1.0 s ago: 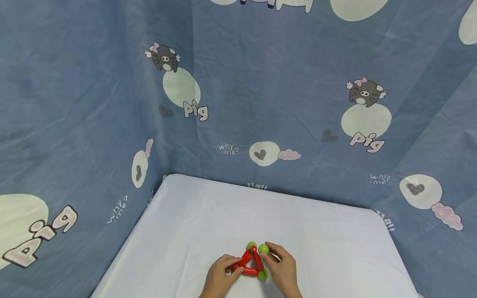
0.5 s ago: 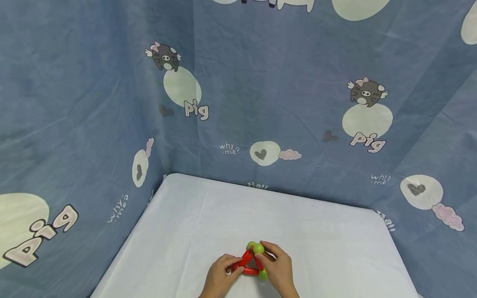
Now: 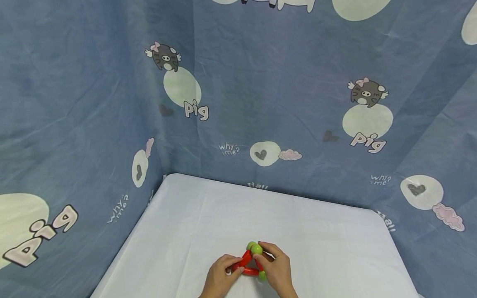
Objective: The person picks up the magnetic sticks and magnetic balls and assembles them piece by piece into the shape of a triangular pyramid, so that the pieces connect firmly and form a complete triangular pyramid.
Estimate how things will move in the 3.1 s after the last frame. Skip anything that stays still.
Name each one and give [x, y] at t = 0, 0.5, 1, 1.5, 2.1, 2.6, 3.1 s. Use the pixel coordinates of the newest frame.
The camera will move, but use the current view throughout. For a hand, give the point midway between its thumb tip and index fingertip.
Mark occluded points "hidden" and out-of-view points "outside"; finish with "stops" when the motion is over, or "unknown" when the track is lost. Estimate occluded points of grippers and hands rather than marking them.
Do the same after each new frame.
right hand: [248, 247] [246, 248] [246, 249] [244, 251] [244, 251] [248, 257] [248, 258]

